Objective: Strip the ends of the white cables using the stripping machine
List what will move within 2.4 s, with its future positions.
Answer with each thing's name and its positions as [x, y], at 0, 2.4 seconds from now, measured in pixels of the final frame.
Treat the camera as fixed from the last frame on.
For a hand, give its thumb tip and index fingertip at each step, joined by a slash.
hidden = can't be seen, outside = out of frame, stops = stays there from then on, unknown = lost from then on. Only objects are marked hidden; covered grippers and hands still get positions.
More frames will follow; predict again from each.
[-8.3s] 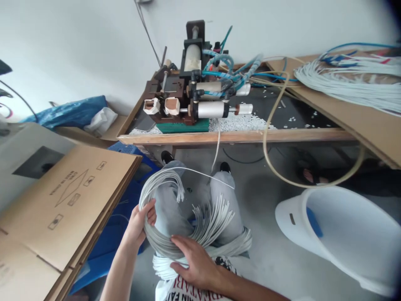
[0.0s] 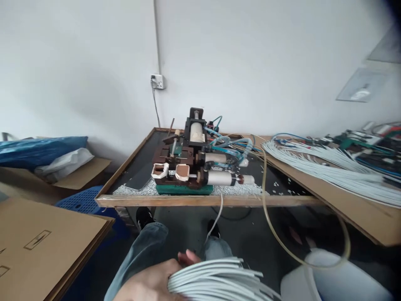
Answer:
bundle of white cables: [210, 283] [234, 289]
left hand: outside [175, 224]/[180, 211]

